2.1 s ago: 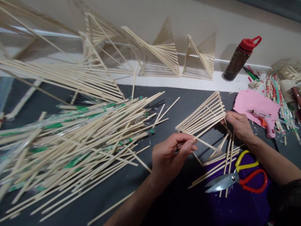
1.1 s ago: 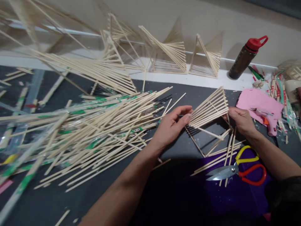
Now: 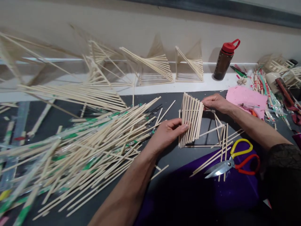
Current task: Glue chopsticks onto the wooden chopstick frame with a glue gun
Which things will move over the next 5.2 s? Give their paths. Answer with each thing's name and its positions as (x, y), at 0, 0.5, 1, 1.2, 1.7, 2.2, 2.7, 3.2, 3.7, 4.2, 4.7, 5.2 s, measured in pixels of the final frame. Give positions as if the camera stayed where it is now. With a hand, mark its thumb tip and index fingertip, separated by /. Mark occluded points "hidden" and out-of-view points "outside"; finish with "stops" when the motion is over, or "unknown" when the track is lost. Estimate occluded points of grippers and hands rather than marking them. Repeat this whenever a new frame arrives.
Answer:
single wooden chopstick: (200, 121) (199, 121) (201, 122) (201, 122) (200, 122) (201, 122) (197, 118) (196, 115) (201, 118) stops
left hand: (190, 127)/(190, 129) (196, 127)/(195, 126) (201, 130)/(201, 128) (202, 131)/(201, 129) (202, 126)/(200, 123) (204, 129)/(203, 123) (201, 126)/(198, 119) (199, 122)/(195, 114) (206, 123)/(201, 116) (206, 122)/(201, 116) (206, 121)/(203, 115) (203, 120)/(205, 115)
right hand: (202, 105)/(200, 108) (201, 104)/(200, 109) (202, 104)/(202, 110) (201, 104)/(201, 110) (199, 104)/(199, 109) (201, 100)/(198, 104) (235, 108)/(228, 107) (220, 138)/(221, 133) (219, 140)/(217, 138) (204, 131)/(208, 131) (207, 129)/(210, 132) (208, 128)/(210, 133)

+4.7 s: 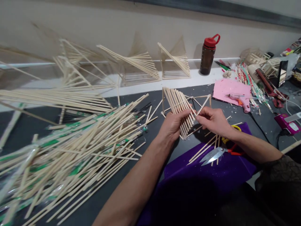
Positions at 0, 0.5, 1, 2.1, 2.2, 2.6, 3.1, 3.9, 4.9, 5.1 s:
pink glue gun: (242, 100) (242, 100) (242, 100) (242, 100) (243, 99) (241, 99) (254, 98) (229, 124) (226, 125) (225, 125)
right hand: (196, 117)/(200, 121) (197, 117)/(200, 122) (197, 115)/(202, 122) (234, 110)/(234, 114) (246, 103)/(244, 107) (241, 105)/(245, 107) (254, 102)/(249, 104) (227, 136)/(224, 138) (224, 136)/(228, 141) (223, 136)/(220, 135)

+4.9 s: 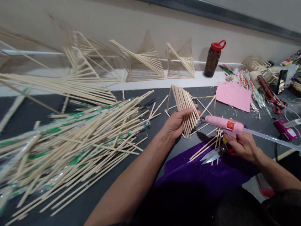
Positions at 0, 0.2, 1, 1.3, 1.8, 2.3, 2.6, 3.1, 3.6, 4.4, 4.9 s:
pink glue gun: (227, 126) (227, 126) (227, 126) (226, 125) (262, 92) (245, 99) (243, 102) hidden hidden hidden (243, 103)
right hand: (226, 136)/(229, 141) (225, 136)/(222, 135) (225, 136)/(221, 133) (226, 135)/(222, 133) (256, 99)/(255, 101) (242, 101)/(245, 103) (244, 100)/(248, 102) (202, 93)/(203, 95) (189, 101)/(192, 103) (222, 100)/(219, 101) (197, 125)/(197, 126)

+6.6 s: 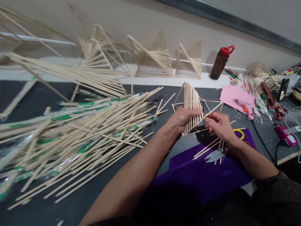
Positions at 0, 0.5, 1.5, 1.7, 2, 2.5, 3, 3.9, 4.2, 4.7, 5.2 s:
single wooden chopstick: (200, 106) (201, 106) (196, 113) stops
left hand: (204, 112)/(202, 109) (203, 112)/(202, 110) (194, 120)/(194, 115) (194, 119)/(193, 116) (195, 120)/(193, 116) (196, 114)/(194, 113) (198, 111)/(195, 109) (201, 110)/(200, 107) (201, 111)/(200, 108) (202, 111)/(204, 108) (202, 112)/(204, 108)
right hand: (204, 119)/(204, 122) (203, 119)/(203, 123) (211, 106)/(206, 103) (204, 104)/(199, 100) (205, 103)/(198, 103) (204, 103)/(197, 103) (203, 102)/(197, 103) (206, 103)/(200, 105) (208, 104)/(203, 106) (208, 106)/(204, 108) (209, 108)/(204, 108)

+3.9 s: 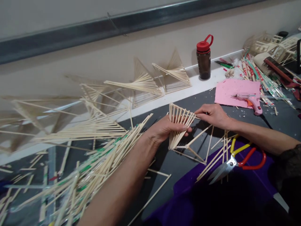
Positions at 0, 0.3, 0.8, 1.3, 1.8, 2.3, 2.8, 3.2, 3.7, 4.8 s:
left hand: (189, 129)/(190, 123) (189, 131)/(191, 125) (190, 130)/(194, 123) (191, 131)/(194, 123) (190, 131)/(194, 123) (190, 131)/(194, 123) (191, 130)/(194, 123) (192, 130)/(194, 123) (157, 135)/(157, 130) (177, 150)/(178, 152)
right hand: (197, 115)/(192, 118) (198, 117)/(194, 120) (199, 118)/(197, 121) (201, 120)/(197, 120) (200, 119)/(197, 121) (202, 118)/(201, 120) (198, 117)/(199, 123) stops

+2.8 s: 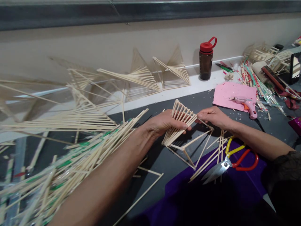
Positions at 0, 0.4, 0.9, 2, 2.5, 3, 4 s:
left hand: (189, 129)/(191, 122) (190, 129)/(192, 122) (153, 131)/(153, 127) (173, 149)/(174, 150) (166, 149)/(172, 148) (165, 139)/(166, 136) (168, 139)/(168, 137)
right hand: (196, 116)/(197, 123) (196, 118)/(197, 124) (196, 118)/(198, 123) (196, 118)/(197, 122) (202, 121)/(199, 123) (203, 123)/(199, 126) (204, 124)/(200, 127)

